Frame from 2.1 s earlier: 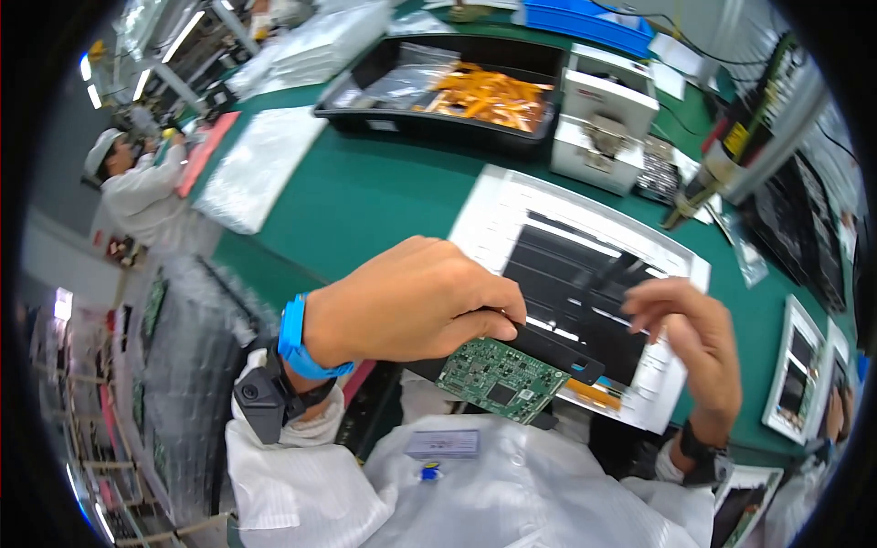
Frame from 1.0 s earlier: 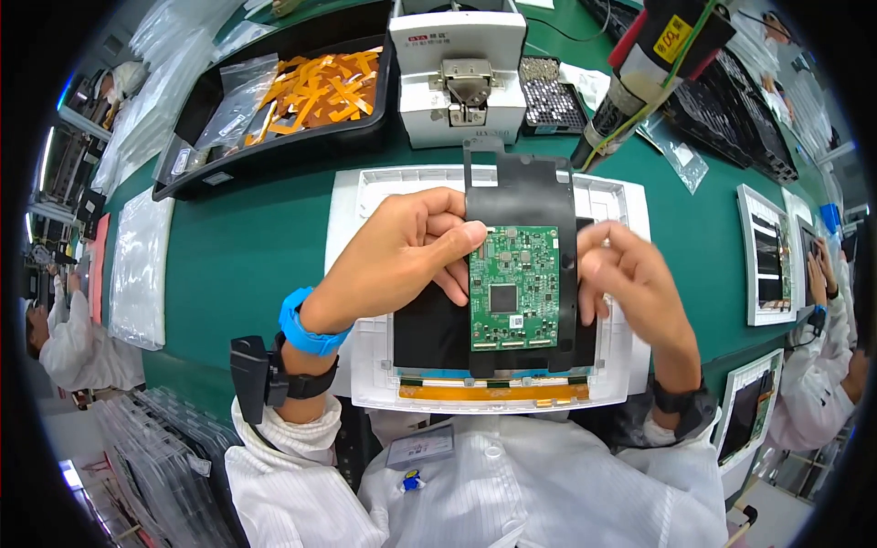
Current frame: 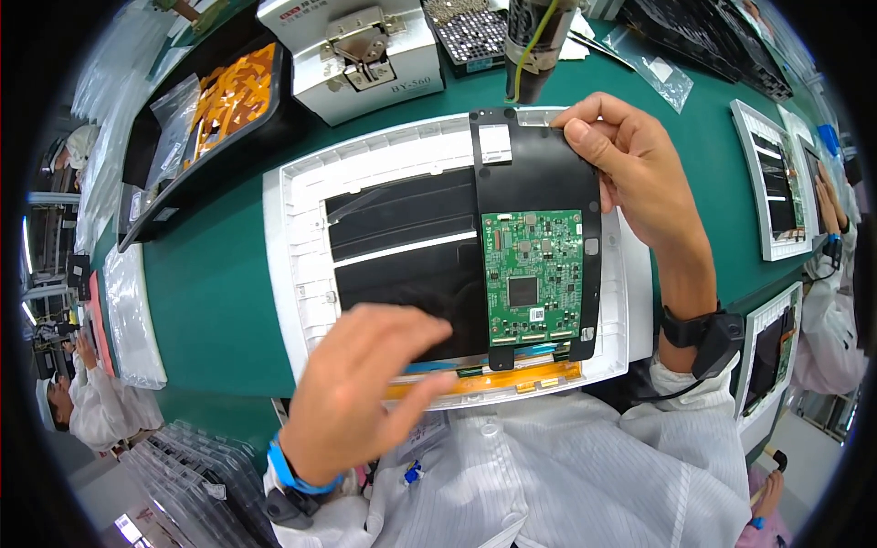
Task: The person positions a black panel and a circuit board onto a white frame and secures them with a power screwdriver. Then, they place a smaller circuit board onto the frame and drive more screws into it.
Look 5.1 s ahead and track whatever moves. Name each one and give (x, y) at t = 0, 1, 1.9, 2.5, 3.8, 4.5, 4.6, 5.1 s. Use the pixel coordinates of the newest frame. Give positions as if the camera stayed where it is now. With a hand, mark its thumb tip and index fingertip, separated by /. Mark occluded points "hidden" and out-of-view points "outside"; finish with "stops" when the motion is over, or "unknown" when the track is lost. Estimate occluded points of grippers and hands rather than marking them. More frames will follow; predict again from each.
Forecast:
black panel with green circuit board: (537, 236) (547, 229) (544, 239) (537, 245) (536, 255) (538, 254) (530, 253) (526, 251)
left hand: (446, 374)/(439, 329) (485, 403)/(481, 380) (492, 398)/(498, 383) (508, 397)/(499, 384) (489, 408)/(501, 378) (502, 406)/(509, 386) stops
right hand: (564, 121)/(551, 135) (586, 112)/(581, 126) (551, 132)/(556, 134) (548, 157)/(552, 151) (577, 206)/(577, 189) (546, 193)/(543, 169) (563, 184)/(560, 161) (564, 196)/(560, 160)

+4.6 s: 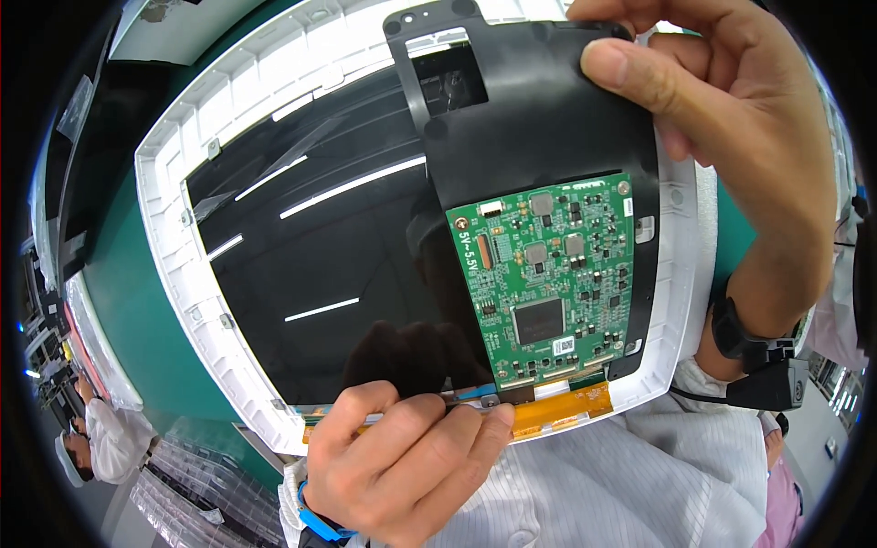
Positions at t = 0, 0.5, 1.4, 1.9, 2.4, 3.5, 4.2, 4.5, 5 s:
black panel with green circuit board: (537, 208) (530, 206) (550, 216) (553, 207) (552, 215) (561, 201) (551, 226) (570, 216) (570, 216)
left hand: (497, 429)/(509, 413) (491, 436)/(506, 413) (419, 163)/(409, 48) (399, 166)/(409, 51) (387, 198)/(444, 82) (363, 162)/(423, 55) (398, 247)/(477, 121) (425, 309)/(500, 213) (462, 293)/(512, 219)
right hand: (595, 85)/(584, 46) (598, 106)/(590, 41) (608, 149)/(610, 83) (607, 157)/(604, 75) (611, 165)/(606, 79) (680, 242)/(707, 213) (632, 287)/(680, 279) (653, 284)/(694, 274) unknown

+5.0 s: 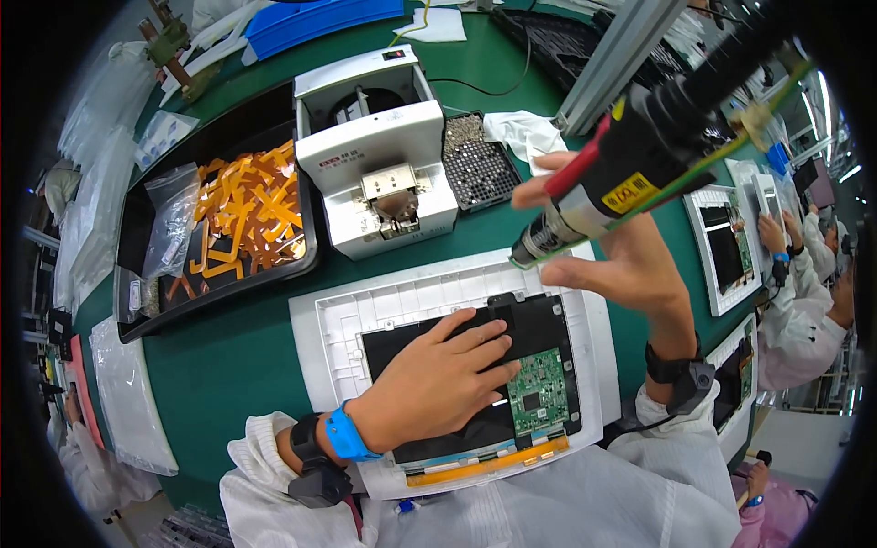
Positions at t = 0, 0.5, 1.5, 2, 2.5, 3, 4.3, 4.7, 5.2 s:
black and red power screwdriver: (637, 158) (655, 84) (586, 85) (575, 78) (611, 82) (708, 261) (671, 262) (680, 228) (731, 249)
left hand: (495, 397)/(514, 366) (499, 391)/(504, 364) (480, 390)/(506, 361) (481, 384)/(506, 363) (488, 387)/(511, 346) (484, 388)/(508, 346) (465, 384)/(485, 347) (458, 381)/(484, 342) (483, 337)/(477, 305)
right hand: (537, 289)/(543, 172) (549, 112)/(552, 78) (474, 106)/(499, 82) (468, 102)/(495, 93) (497, 92)/(518, 74) (592, 231)/(615, 199) (549, 235)/(578, 206) (530, 218)/(554, 215) (625, 236)/(647, 201)

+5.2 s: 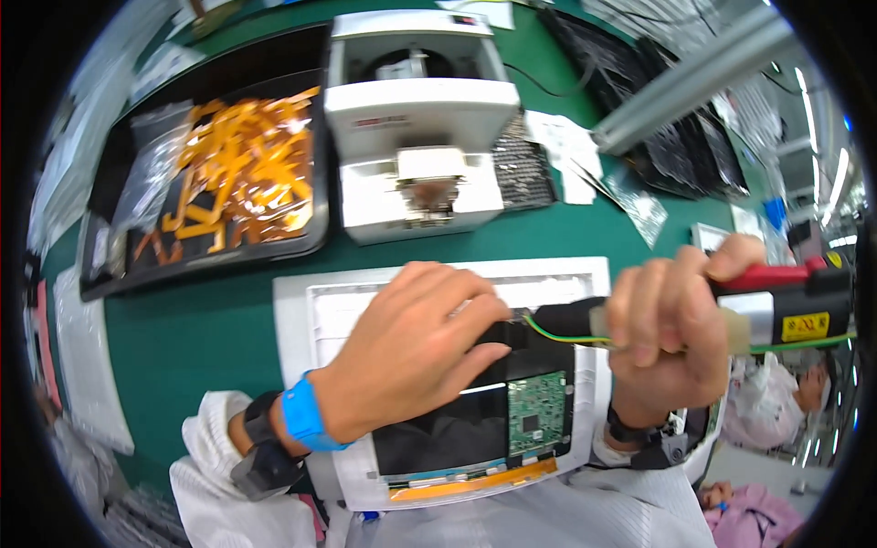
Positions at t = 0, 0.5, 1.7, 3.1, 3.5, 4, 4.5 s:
black and red power screwdriver: (761, 312) (751, 321) (702, 297) hidden (664, 298) (657, 296) (662, 278)
left hand: (494, 352)/(496, 319) (497, 347)/(489, 326) (487, 371)/(498, 324) (479, 366)/(496, 324) stops
right hand: (700, 292)/(721, 261) (714, 306)/(736, 266) (637, 267)/(664, 234) unknown

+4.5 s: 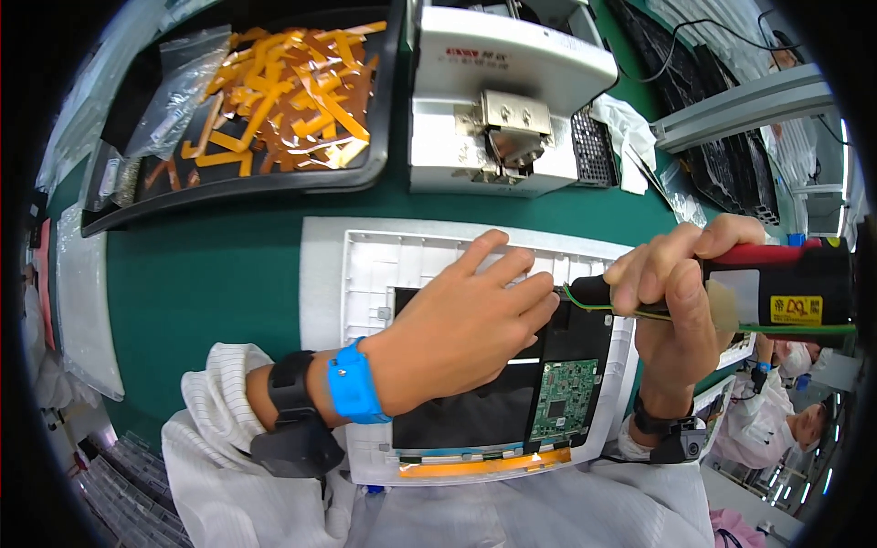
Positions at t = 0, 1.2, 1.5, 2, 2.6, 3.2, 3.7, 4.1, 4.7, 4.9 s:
black and red power screwdriver: (747, 290) (814, 337) (777, 389) (766, 396) (764, 383) (761, 373) (764, 365) (827, 321) (836, 282) (773, 458)
left hand: (519, 340)/(546, 301) (519, 338)/(553, 303) (508, 336)/(547, 300) (502, 335)/(547, 300) (499, 336)/(545, 301) (499, 342)/(546, 303) (503, 337)/(545, 298) (518, 331)/(554, 295) (520, 332)/(554, 297) (511, 325)/(547, 296)
right hand: (688, 256)/(716, 231) (774, 275)/(791, 259) (750, 352)/(774, 338) (739, 364)/(764, 351) (736, 352)/(757, 332) (731, 339)/(751, 339) (732, 338)/(761, 323) (791, 253)/(833, 214) (760, 195)/(775, 167) (753, 430)/(780, 409)

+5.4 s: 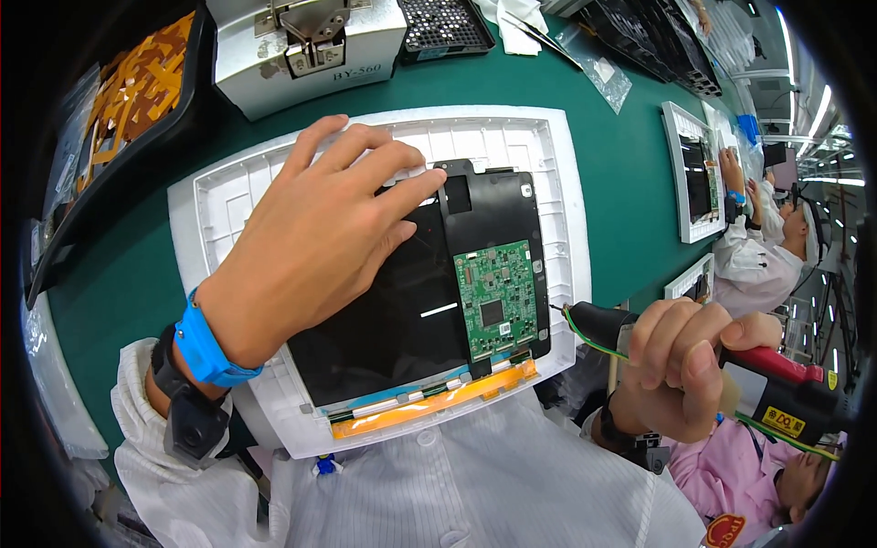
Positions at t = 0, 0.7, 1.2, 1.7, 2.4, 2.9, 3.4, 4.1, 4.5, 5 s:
black and red power screwdriver: (747, 386) (742, 384) (745, 377) (734, 368) (735, 366) (827, 364) hidden (783, 426) (720, 438) (713, 436)
left hand: (391, 223)/(433, 177) (505, 363)/(530, 306) (507, 353)/(525, 304) (504, 351)/(523, 302) (510, 345)/(520, 301) (425, 253)/(426, 188) (386, 227)/(377, 165) (431, 330)/(440, 262) (469, 426)/(495, 378) (495, 413)/(521, 359)
right hand: (700, 354)/(734, 338) (702, 357)/(732, 336) (700, 350)/(730, 330) (690, 344)/(723, 321) (686, 332)/(716, 324) (800, 314)/(835, 283) unknown

